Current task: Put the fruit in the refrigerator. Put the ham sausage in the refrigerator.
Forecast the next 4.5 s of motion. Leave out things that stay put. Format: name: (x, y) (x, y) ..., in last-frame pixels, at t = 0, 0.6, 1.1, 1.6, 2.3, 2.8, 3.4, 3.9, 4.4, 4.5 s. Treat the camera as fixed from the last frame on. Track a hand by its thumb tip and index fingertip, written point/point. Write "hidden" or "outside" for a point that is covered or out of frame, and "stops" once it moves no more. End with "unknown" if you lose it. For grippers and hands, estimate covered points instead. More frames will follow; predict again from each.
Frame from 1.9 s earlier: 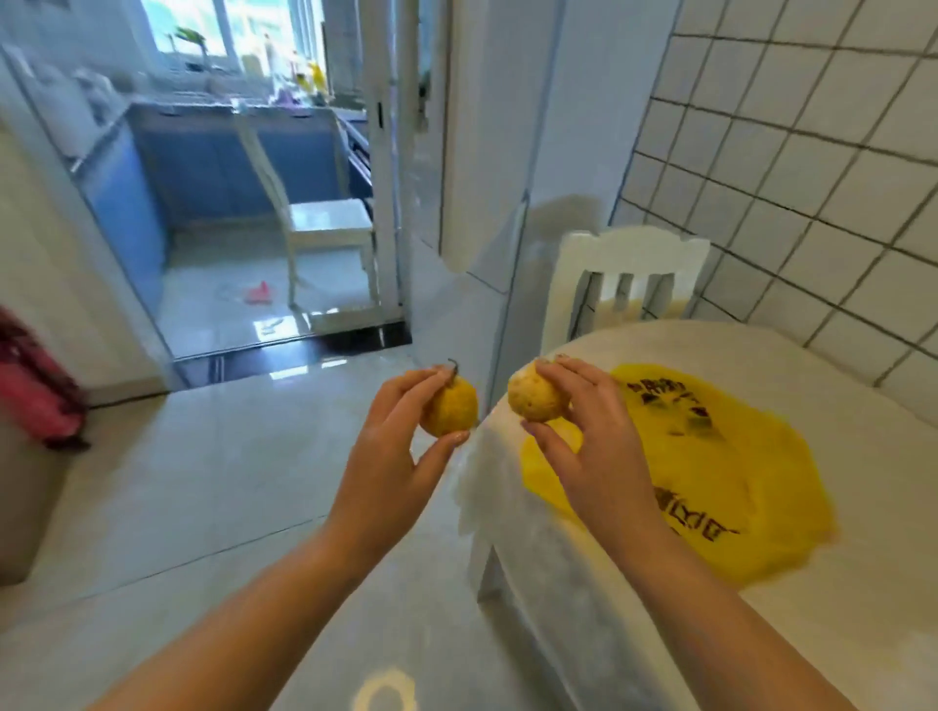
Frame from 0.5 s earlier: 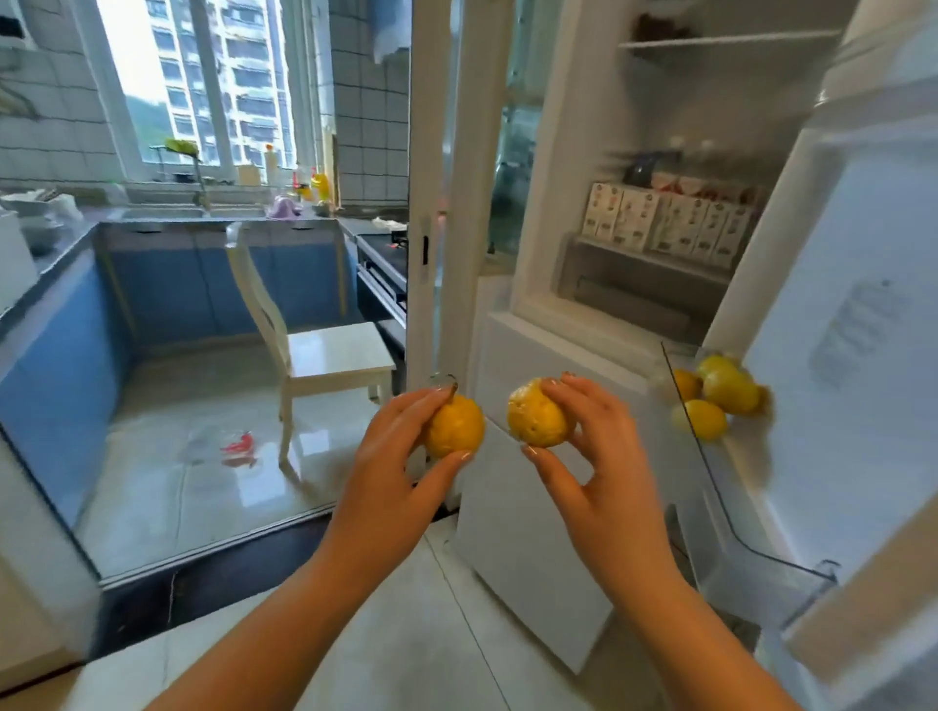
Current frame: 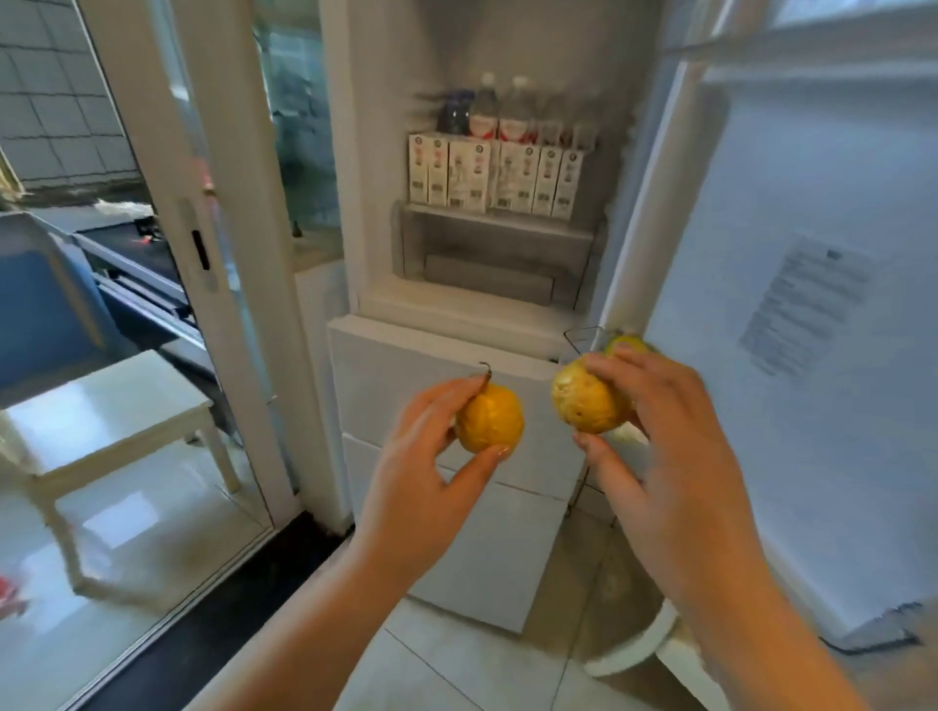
orange-yellow passion fruit with stem: (490, 419) (565, 315) (610, 325) (614, 344) (618, 350) (615, 349) hidden hidden hidden hidden
speckled pale yellow passion fruit: (589, 396) (628, 332) (672, 357) (664, 378) (655, 365) (647, 361) hidden hidden hidden hidden
left hand: (508, 450)/(491, 374) (574, 347)/(569, 288) (610, 352)/(638, 310) (607, 356)/(641, 337) (607, 354)/(638, 344) (603, 375)/(630, 366) outside outside unknown
right hand: (570, 436)/(580, 358) (612, 380)/(622, 311) (657, 395)/(695, 344) (652, 402)/(697, 366) (655, 385)/(691, 367) (653, 408)/(686, 386) outside unknown

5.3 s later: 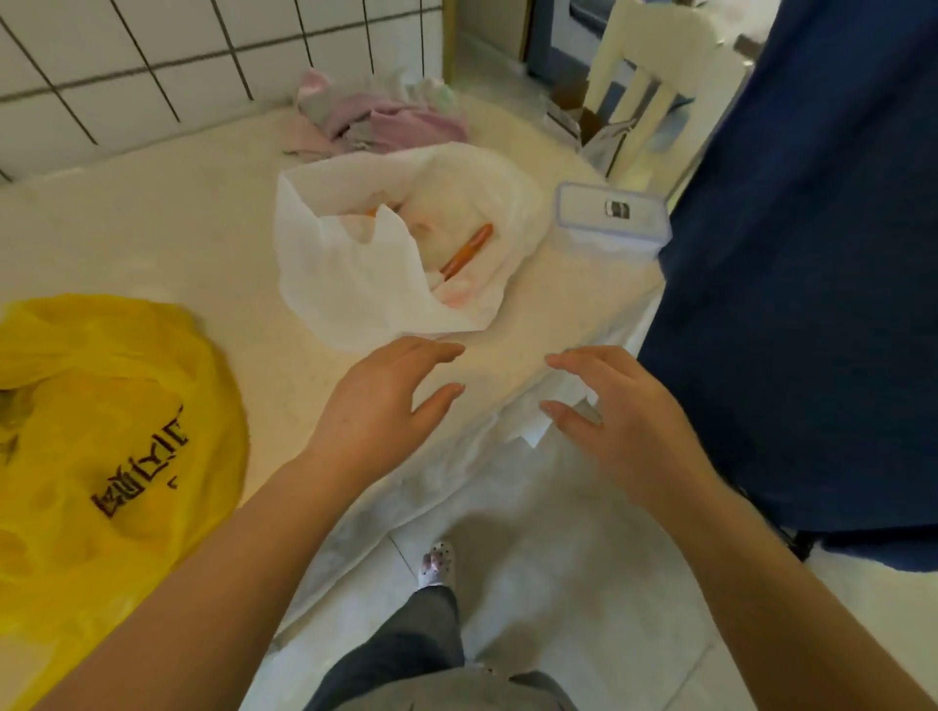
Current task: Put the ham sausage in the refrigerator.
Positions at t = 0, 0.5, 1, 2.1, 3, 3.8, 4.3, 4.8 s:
orange ham sausage: hidden hidden hidden hidden (368, 219) (356, 236) (357, 208) (358, 178)
white plastic bag: (407, 242) (407, 242) (416, 256) (422, 277) (396, 251) (396, 256) (396, 243) (396, 243)
left hand: (459, 383)/(460, 345) (474, 201)/(467, 163) (492, 225)/(482, 221) (427, 249)/(400, 201) (341, 230)/(308, 206) (342, 255)/(320, 244) (332, 241)/(331, 237) (334, 222)/(332, 227)
right hand: (544, 405)/(544, 356) (544, 211)/(539, 179) (491, 211)/(472, 205) (425, 195)/(407, 205) (333, 195)/(304, 201) (394, 223)/(363, 222) (377, 197)/(354, 195) (374, 181)/(364, 181)

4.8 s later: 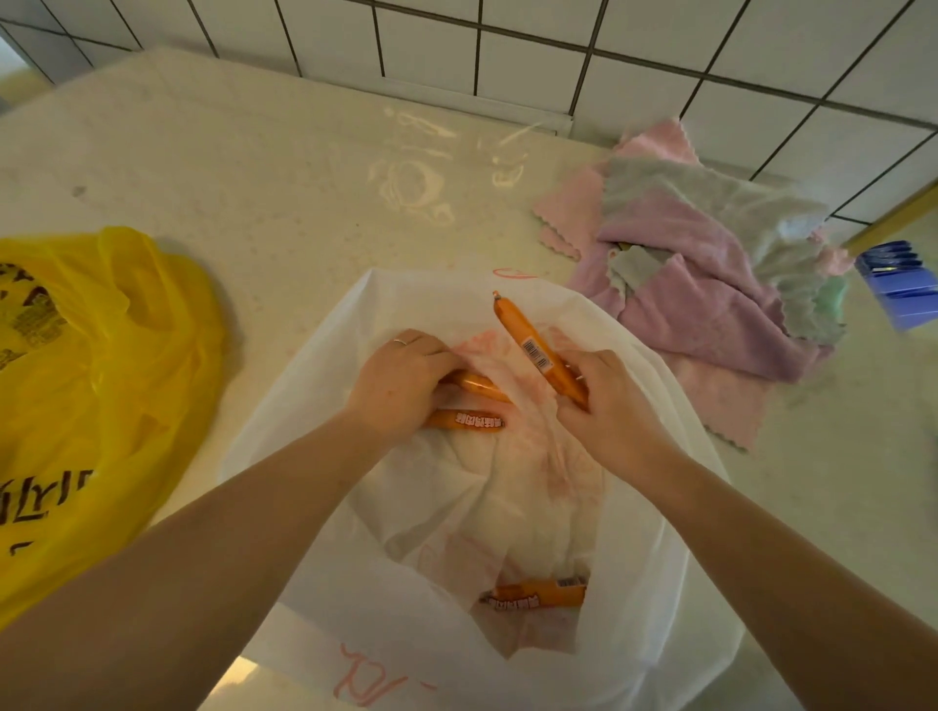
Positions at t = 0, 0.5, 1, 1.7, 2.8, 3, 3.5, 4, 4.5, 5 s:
orange ham sausage: (539, 356) (552, 357) (478, 393) (431, 409) (634, 472) (686, 513) (730, 562) (777, 598) (783, 616) (769, 556)
orange ham sausage: (469, 381) (439, 391) (351, 358) (335, 355) (502, 508) (576, 542) (582, 596) (582, 579) (579, 490) (516, 527)
orange ham sausage: (451, 421) (451, 421) (451, 421) hidden (617, 503) (685, 547) (704, 582) (744, 612) (758, 639) (709, 537)
orange ham sausage: (539, 594) (539, 594) (539, 594) (539, 594) (539, 594) (539, 594) (586, 568) (577, 549) (539, 470) (460, 519)
left hand: (455, 385)/(459, 377) (410, 395)/(430, 379) (363, 365)/(355, 327) (339, 380)/(335, 352) (519, 506)/(510, 471) (591, 561)/(586, 518) (605, 608)/(586, 586) (608, 589)/(579, 564) (559, 520)/(545, 487) (522, 537)/(493, 483)
right hand: (546, 389)/(545, 365) (569, 402)/(560, 362) (504, 427)/(486, 397) (441, 422)/(455, 424) (633, 509)/(621, 510) (692, 557)/(677, 543) (724, 606)/(714, 591) (772, 634)/(750, 614) (783, 657)/(762, 632) (740, 608)/(717, 554)

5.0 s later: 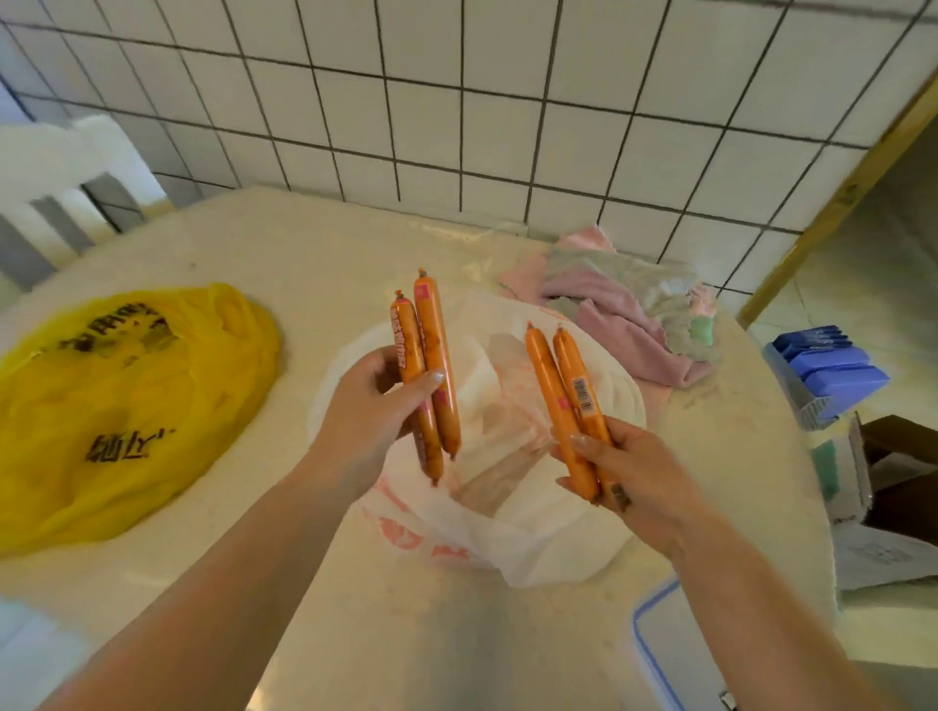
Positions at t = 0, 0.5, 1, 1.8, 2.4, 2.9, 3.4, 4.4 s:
orange ham sausage: (589, 413) (128, 470) hidden hidden outside outside outside outside
orange ham sausage: (438, 367) outside hidden hidden outside outside outside outside
orange ham sausage: (561, 412) (67, 506) hidden hidden outside outside outside outside
orange ham sausage: (416, 390) outside hidden hidden outside outside outside outside
left hand: (440, 369)/(429, 350) outside unknown
right hand: (569, 436)/(561, 415) (74, 545)/(94, 499) unknown

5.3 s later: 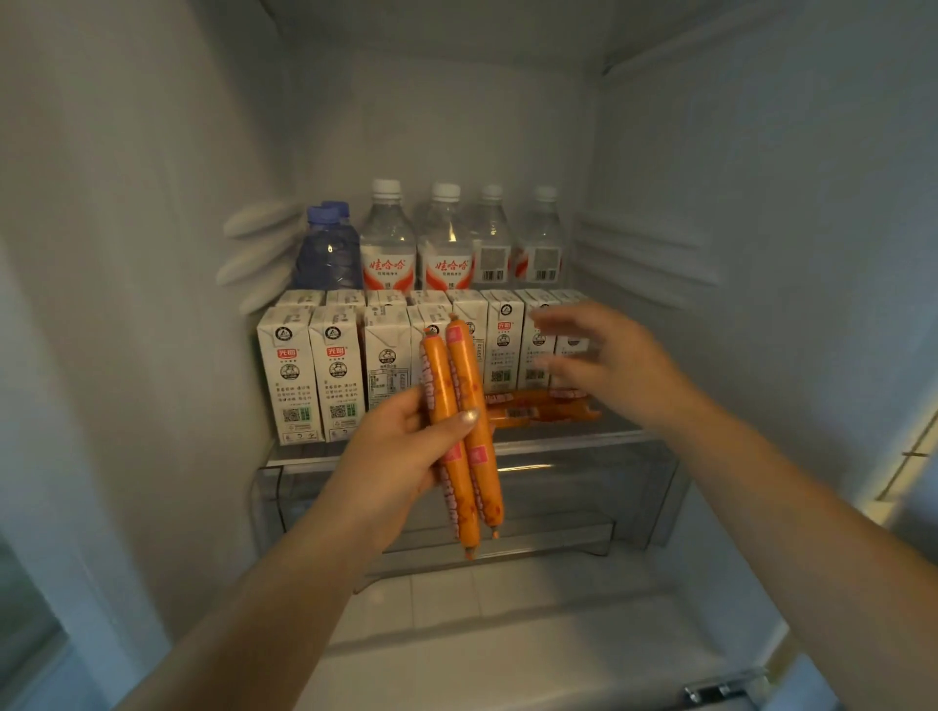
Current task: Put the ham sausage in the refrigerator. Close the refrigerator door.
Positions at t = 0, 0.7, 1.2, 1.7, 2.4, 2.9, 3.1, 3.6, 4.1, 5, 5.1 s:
orange ham sausage: (478, 425) (573, 401) (547, 423) (532, 418) stops
orange ham sausage: (450, 443) (573, 391) (535, 406) (526, 405) (521, 406) (527, 411) stops
left hand: (473, 417)/(474, 392) (565, 424)/(581, 382) (506, 484)/(519, 434) (517, 508)/(516, 436) (544, 485)/(509, 420) (499, 518)/(491, 452) (500, 671)/(487, 552) unknown
right hand: (534, 360)/(527, 311) (596, 403)/(592, 379) (600, 439)/(598, 427) (579, 429)/(576, 401) (559, 416)/(553, 393) (582, 444)/(576, 397) (675, 560)/(647, 478) unknown

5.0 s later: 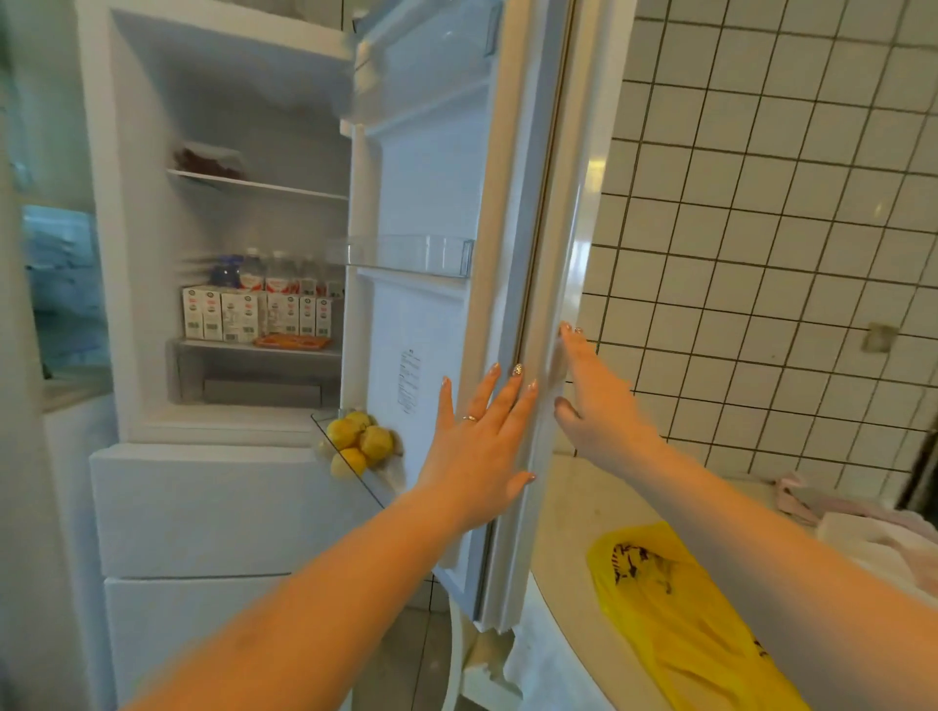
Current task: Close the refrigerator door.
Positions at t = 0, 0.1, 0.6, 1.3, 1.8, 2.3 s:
white refrigerator door: (462, 293) (448, 292) (324, 296) (289, 245) (293, 242) (303, 252)
left hand: (539, 461)/(531, 374) (525, 470)/(510, 378) (285, 481)/(232, 393) (19, 425)/outside (45, 372)/outside (108, 347)/(60, 285)
right hand: (550, 394)/(560, 320) (534, 403)/(537, 329) (275, 412)/(270, 330) (79, 355)/(57, 274) (109, 335)/(62, 272) (140, 323)/(102, 269)

